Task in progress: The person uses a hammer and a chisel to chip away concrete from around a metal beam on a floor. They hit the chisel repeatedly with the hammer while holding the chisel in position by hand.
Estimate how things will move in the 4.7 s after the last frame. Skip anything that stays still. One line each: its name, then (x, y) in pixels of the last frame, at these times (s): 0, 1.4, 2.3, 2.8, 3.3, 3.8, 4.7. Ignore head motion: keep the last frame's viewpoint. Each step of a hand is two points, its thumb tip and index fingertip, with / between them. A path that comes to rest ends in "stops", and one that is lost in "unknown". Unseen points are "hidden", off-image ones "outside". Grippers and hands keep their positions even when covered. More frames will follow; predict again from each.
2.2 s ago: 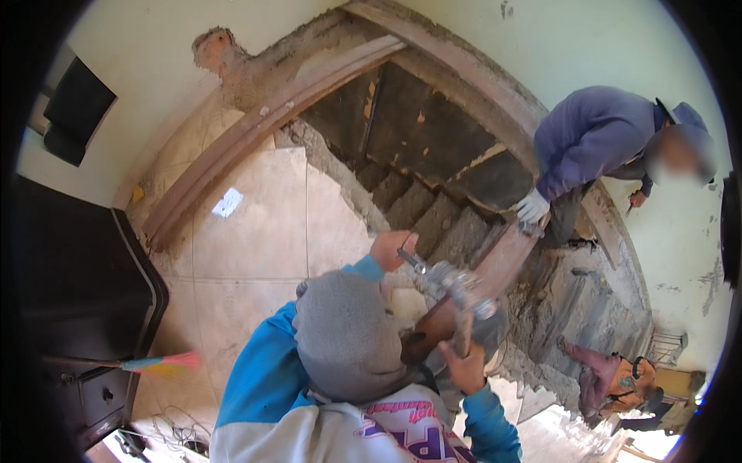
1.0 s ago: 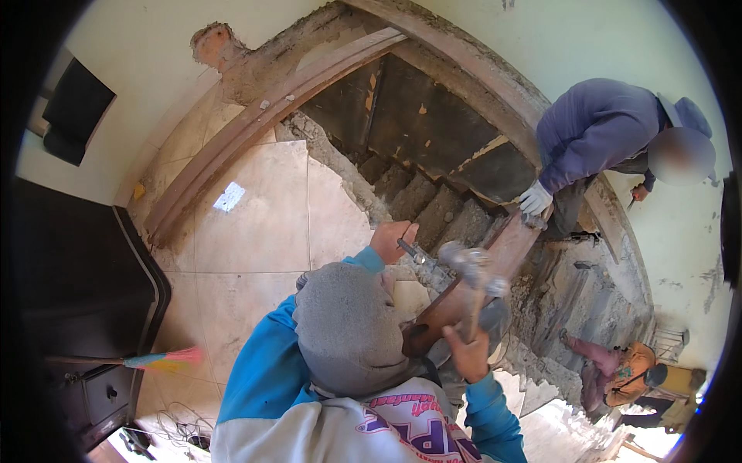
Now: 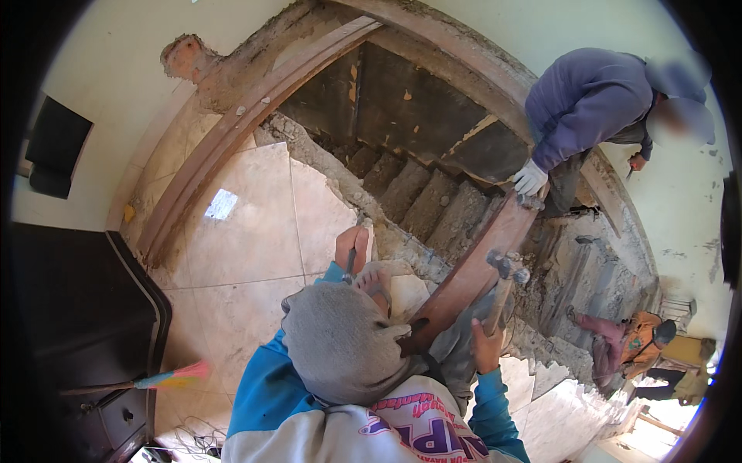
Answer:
wooden-handled sledge hammer: (501, 294) (437, 297) (587, 298) (638, 345) (610, 295) (536, 262) (597, 357)
long steel chisel: (352, 252) (331, 201) (413, 201) (412, 211) (419, 214) (414, 218) (420, 213)
left hand: (360, 228)/(357, 241) (334, 178)/(341, 198) (426, 188)/(420, 198) (428, 195)/(420, 205) (434, 199)/(424, 210) stops
right hand: (474, 321)/(478, 329) (429, 316)/(432, 321) (500, 291)/(494, 295) (576, 326)/(571, 319) (551, 307)/(546, 306) (502, 309)/(502, 306) (545, 322)/(530, 322)

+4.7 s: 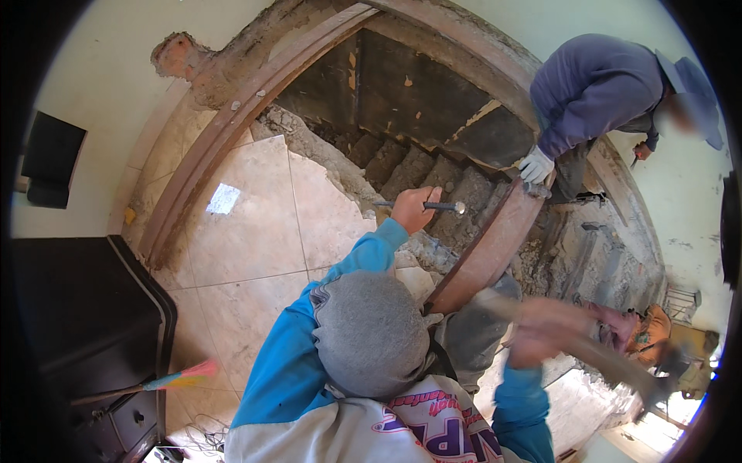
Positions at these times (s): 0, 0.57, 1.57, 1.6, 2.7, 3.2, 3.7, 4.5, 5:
wooden-handled sledge hammer: (603, 359) (610, 360) (563, 284) (594, 304) (527, 298) (576, 290) (488, 300) (478, 286) (623, 325)
long steel chisel: (422, 205) (416, 208) (413, 207) (413, 207) (397, 245) (379, 156) (320, 230) (372, 183) (359, 157)
left hand: (435, 192)/(424, 204) (433, 194)/(422, 206) (429, 192)/(419, 204) (429, 192)/(419, 204) (412, 227)/(400, 235) (390, 148)/(383, 166) (301, 214)/(313, 231) (395, 172)/(385, 184) (375, 147)/(367, 168)
right hand: (552, 321)/(536, 321) (582, 321)/(576, 306) (510, 310)/(507, 312) (530, 316)/(523, 315) (497, 314)/(496, 320) (521, 303)/(516, 307) (469, 326)/(468, 333) (461, 317)/(461, 323) (533, 289)/(521, 290)

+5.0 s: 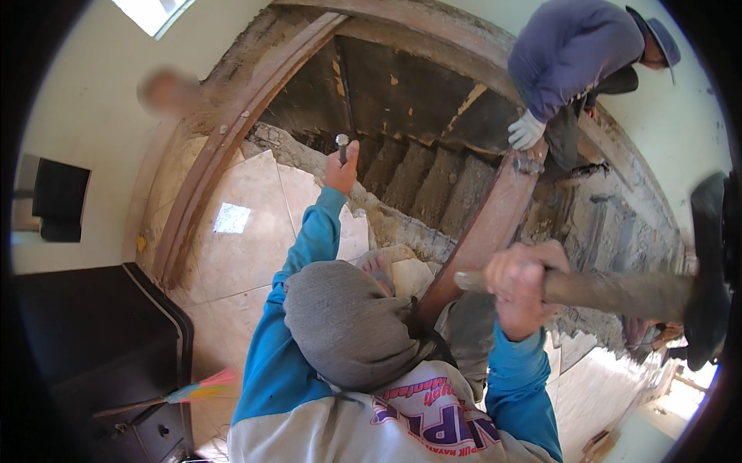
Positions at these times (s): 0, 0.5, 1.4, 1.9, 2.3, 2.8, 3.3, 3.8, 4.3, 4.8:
wooden-handled sledge hammer: (620, 294) (504, 121) (377, 158) (428, 121) (444, 70) (389, 103) (359, 151) (363, 172) (465, 98) hidden
long steel chisel: (343, 156) (347, 147) (339, 157) (334, 161) (331, 163) (335, 164) (334, 162) (335, 163) (337, 163) (327, 162)
left hand: (356, 145)/(352, 165) (359, 139)/(356, 158) (347, 145)/(346, 164) (340, 149)/(342, 164) (342, 150)/(343, 168) (347, 151)/(346, 169) (344, 142)/(346, 157) (346, 150)/(347, 166) (347, 151)/(348, 168) (337, 150)/(341, 165)
right hand: (506, 262)/(496, 264) (449, 210)/(454, 212) (399, 203)/(411, 208) (386, 192)/(397, 199) (407, 200)/(419, 204) (395, 201)/(411, 207) (376, 220)/(395, 221) (383, 216)/(401, 218) (385, 174)/(401, 174) (443, 73)/(448, 114)

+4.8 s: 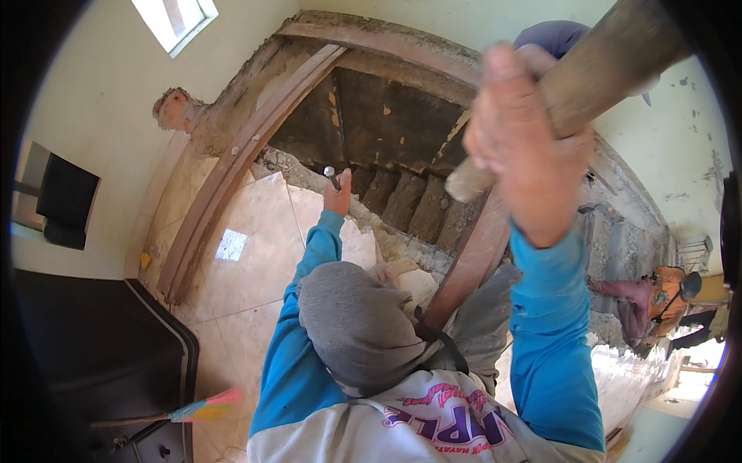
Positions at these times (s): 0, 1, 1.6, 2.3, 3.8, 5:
wooden-handled sledge hammer: (603, 72) (416, 86) (386, 144) (391, 188) (494, 109) (498, 132)
long steel chisel: (336, 183) (322, 183) (343, 185) (339, 189) (354, 187) (352, 189)
left hand: (346, 171)/(348, 186) (332, 169)/(338, 183) (349, 174)/(353, 183) (347, 176)/(350, 187) (366, 177)/(362, 189) (365, 178)/(361, 193)
right hand: (467, 93)/(465, 117) (418, 169)/(430, 183) (395, 207)/(407, 209) (406, 231)/(417, 232) (456, 197)/(462, 203) (470, 206)/(470, 221)

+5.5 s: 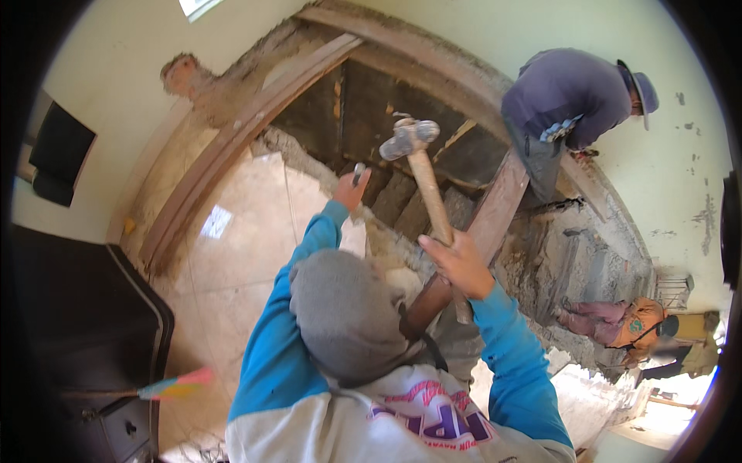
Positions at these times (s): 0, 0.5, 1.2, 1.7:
wooden-handled sledge hammer: (425, 183) (392, 192) (412, 191) (455, 281)
long steel chisel: (356, 179) (354, 181) (347, 181) (343, 198)
right hand: (426, 244)/(430, 250) (397, 243)/(405, 251) (412, 252)/(420, 263) (440, 294)/(443, 302)

